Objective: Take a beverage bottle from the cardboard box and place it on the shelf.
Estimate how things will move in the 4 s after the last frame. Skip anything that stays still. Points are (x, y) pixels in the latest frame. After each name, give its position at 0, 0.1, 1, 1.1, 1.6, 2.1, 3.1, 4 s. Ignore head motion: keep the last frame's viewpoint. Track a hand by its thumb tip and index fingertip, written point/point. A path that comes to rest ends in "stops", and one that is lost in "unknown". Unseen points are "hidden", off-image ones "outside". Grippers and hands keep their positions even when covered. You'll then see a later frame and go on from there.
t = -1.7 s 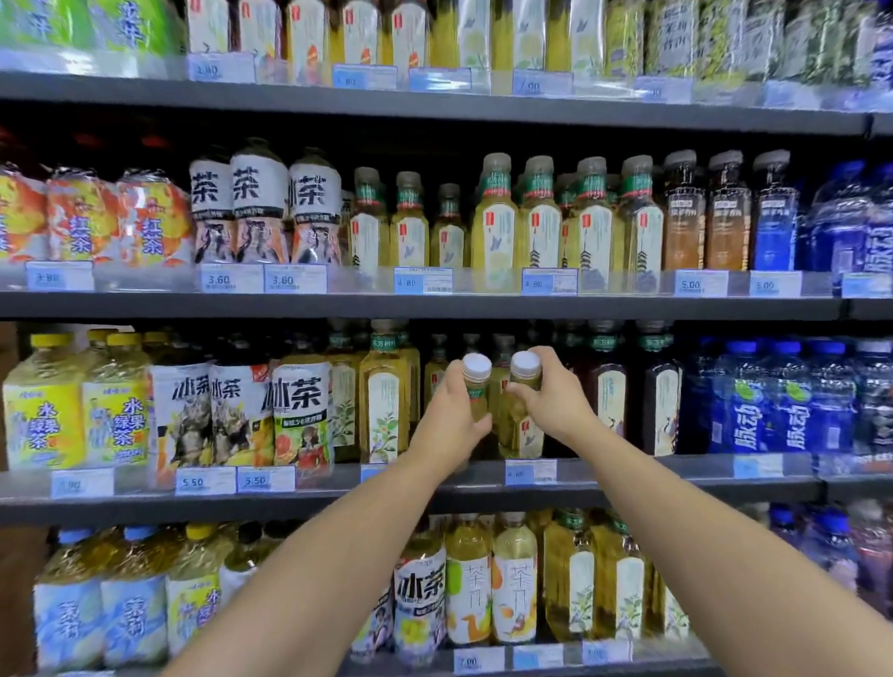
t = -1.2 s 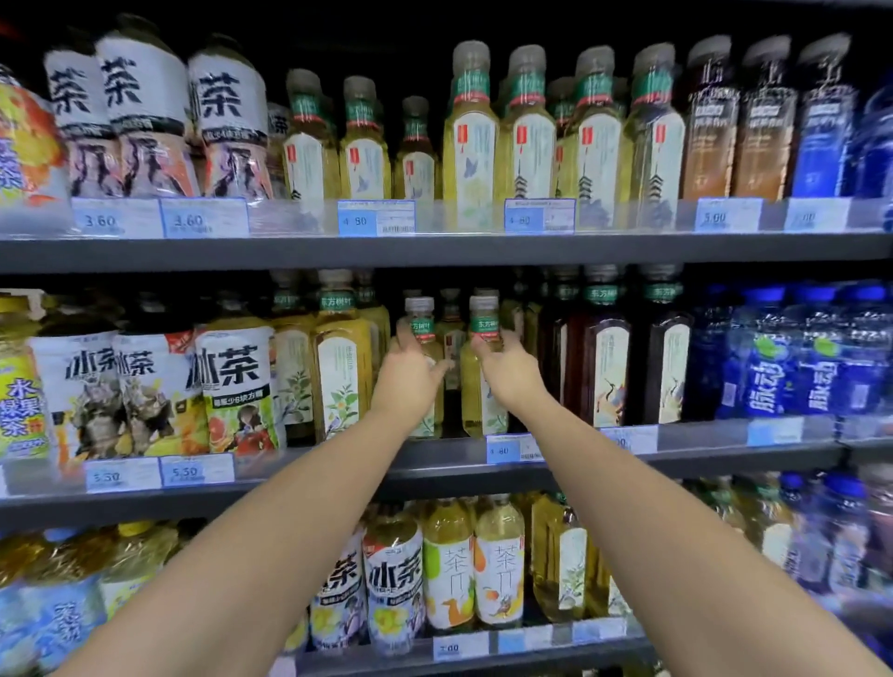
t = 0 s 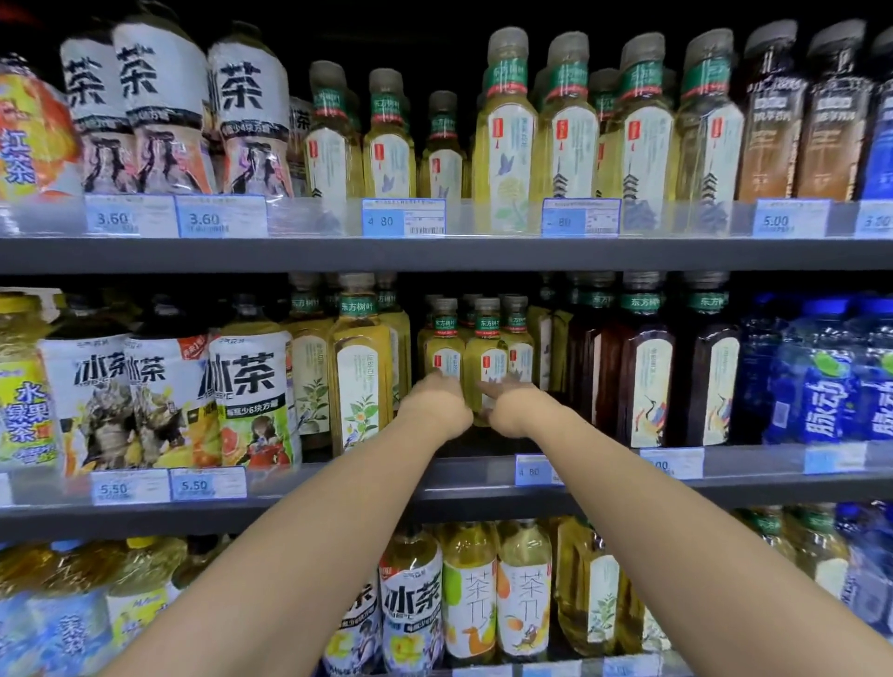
left hand: (457, 409)/(446, 391) (454, 406)/(445, 391) (459, 421)/(455, 414) (458, 444)/(455, 429) outside outside outside outside
right hand: (492, 413)/(477, 377) (486, 409)/(473, 375) (507, 424)/(500, 393) (507, 445)/(504, 416) outside outside outside outside

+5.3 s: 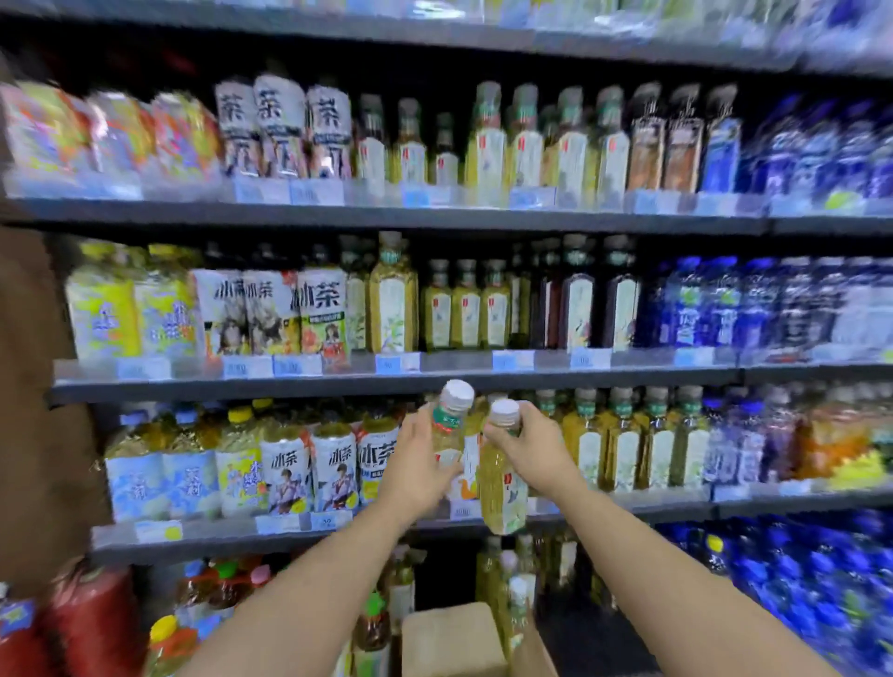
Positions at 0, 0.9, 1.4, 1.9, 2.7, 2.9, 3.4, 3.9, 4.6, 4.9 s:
small yellow tea bottle with green neck label: (446, 436) (467, 307) (470, 302) stops
small yellow tea bottle with green neck label: (502, 472) (510, 308) stops
left hand: (465, 467)/(440, 409) (489, 317)/(455, 283) (471, 322)/(452, 290) (472, 324)/(462, 318) (490, 326)/(492, 325) (487, 329)/(488, 330) (468, 385)/(475, 375) outside outside outside
right hand: (487, 428)/(500, 421) (502, 273)/(515, 267) (498, 313)/(498, 292) (496, 324)/(517, 312) (512, 330)/(507, 323) (511, 327)/(507, 320) (488, 368)/(488, 370) outside outside outside

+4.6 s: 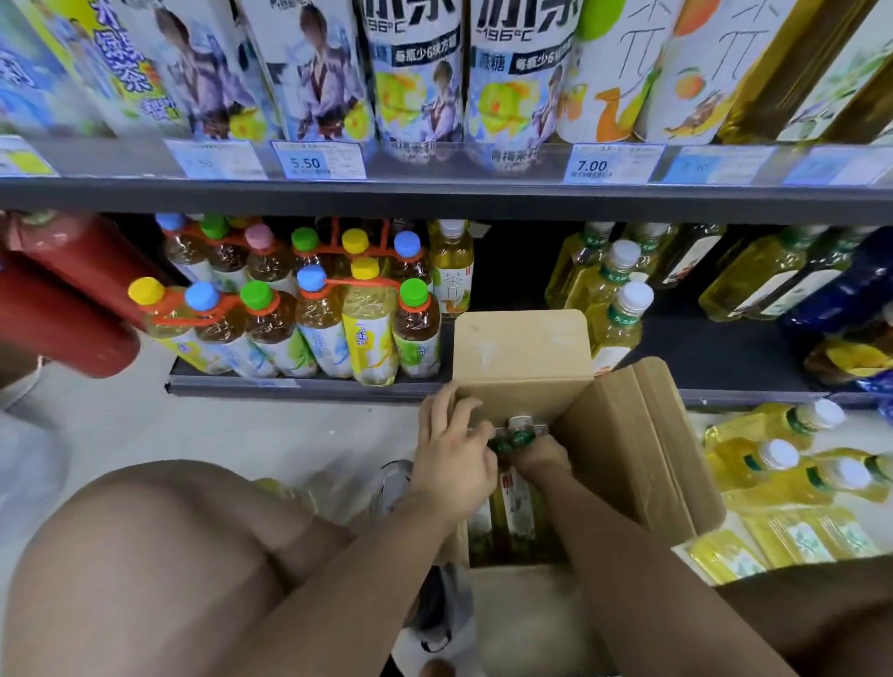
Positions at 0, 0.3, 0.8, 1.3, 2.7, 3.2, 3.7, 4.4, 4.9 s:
small yellow tea bottle with green neck label: (519, 496) (528, 485) (542, 408) (480, 381) (636, 231) hidden hidden outside hidden
small yellow tea bottle with green neck label: hidden hidden (569, 547) (558, 504) hidden hidden hidden hidden hidden
left hand: (483, 447)/(481, 440) (501, 444)/(485, 428) (547, 428)/(495, 345) (477, 416)/(442, 351) (670, 272)/(512, 183) unknown
right hand: (506, 445)/(522, 451) (510, 437)/(519, 430) (544, 343)/(536, 340) (532, 474)/(532, 461) unknown

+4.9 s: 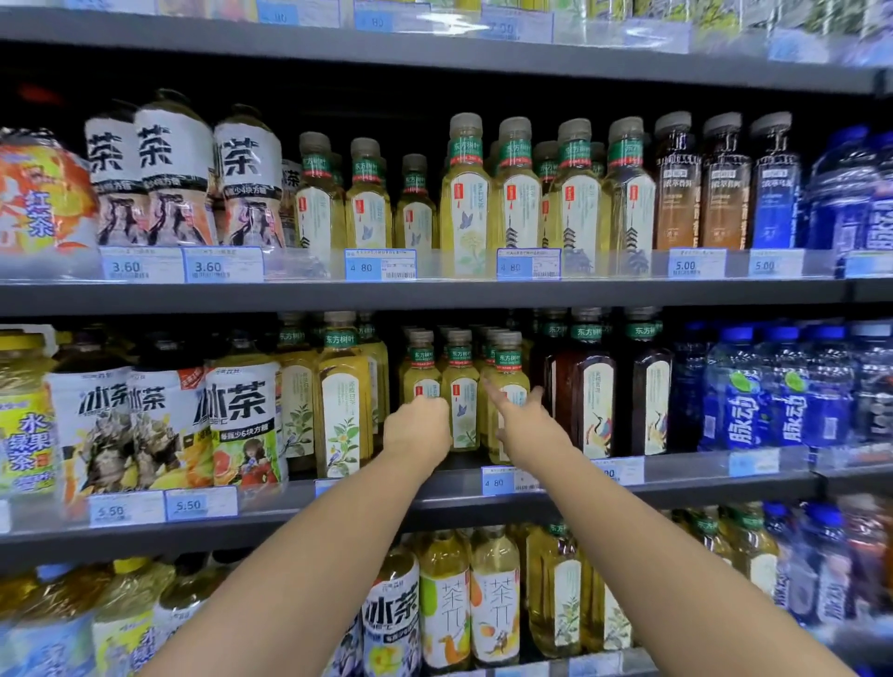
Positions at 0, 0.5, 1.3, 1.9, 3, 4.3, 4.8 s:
small yellow tea bottle with green neck label: (420, 391) (412, 408) hidden hidden hidden hidden hidden
small yellow tea bottle with green neck label: hidden hidden outside outside outside (426, 409) (424, 399)
small yellow tea bottle with green neck label: hidden hidden hidden outside outside (484, 407) (467, 397)
left hand: (427, 423)/(433, 419) (456, 611)/(449, 599) outside outside outside (459, 426)/(425, 381) (447, 413)/(416, 400)
right hand: (516, 442)/(486, 375) (493, 565)/(493, 558) outside outside outside (474, 387)/(451, 366) (454, 406)/(451, 368)

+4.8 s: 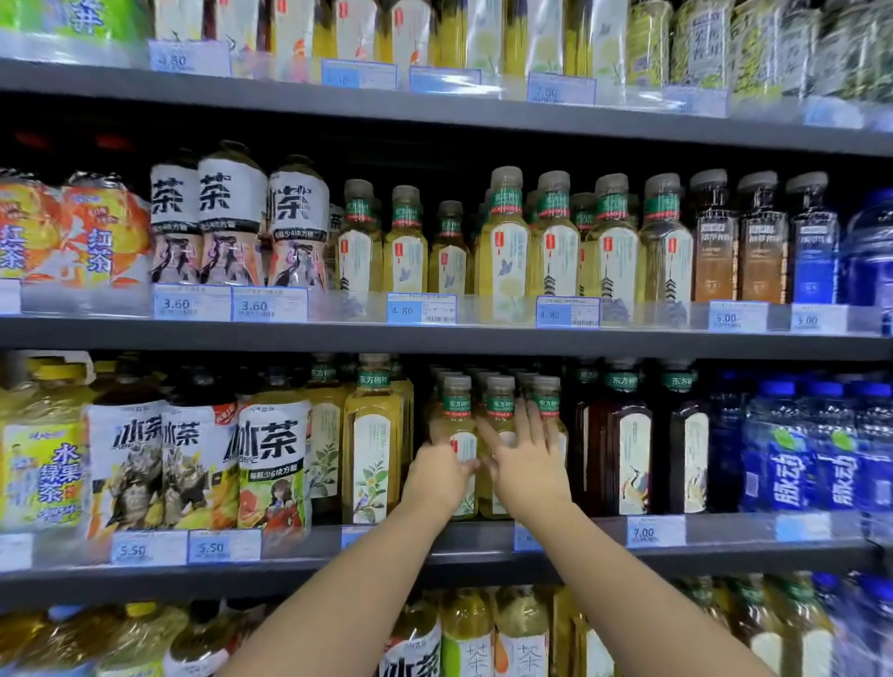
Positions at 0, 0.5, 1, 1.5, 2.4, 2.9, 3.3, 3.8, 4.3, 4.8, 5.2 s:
small yellow tea bottle with green neck label: hidden hidden hidden hidden outside outside outside outside outside (493, 577) (510, 453)
small yellow tea bottle with green neck label: hidden hidden hidden hidden outside outside outside outside outside (575, 624) (570, 447)
left hand: (477, 459)/(444, 443) (447, 479)/(441, 478) (451, 481)/(448, 478) (485, 601)/(491, 580) outside outside outside outside outside (528, 588)/(483, 525) (540, 466)/(499, 411)
right hand: (485, 452)/(481, 412) (511, 451)/(514, 446) (513, 467)/(525, 465) (515, 574)/(523, 574) outside unknown

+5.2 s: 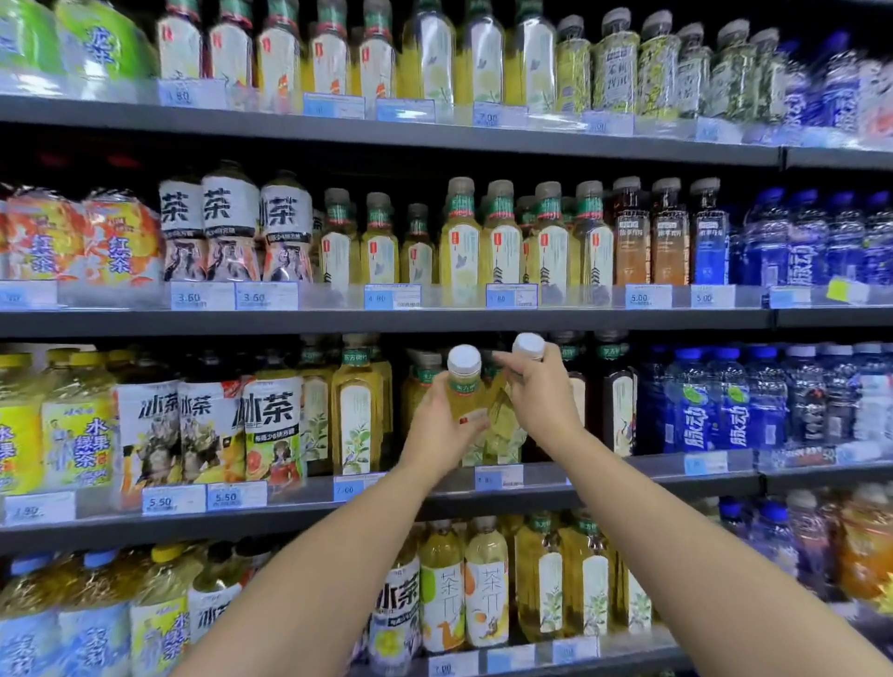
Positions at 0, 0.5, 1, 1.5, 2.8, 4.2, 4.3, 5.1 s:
small yellow tea bottle with green neck label: (466, 408) (477, 410) (472, 416) (454, 436) stops
small yellow tea bottle with green neck label: hidden hidden hidden hidden outside (420, 500) (422, 452) (431, 423)
left hand: (490, 417)/(458, 377) (498, 423)/(459, 393) (485, 451)/(456, 418) (435, 608)/(444, 590) outside (435, 522)/(388, 459) (429, 476)/(392, 415) (434, 435)/(419, 416)
right hand: (510, 376)/(494, 356) (502, 402)/(497, 381) (520, 462)/(497, 403) (479, 593)/(473, 572) outside (397, 480)/(419, 465) (402, 434)/(417, 412) (443, 404)/(439, 386)

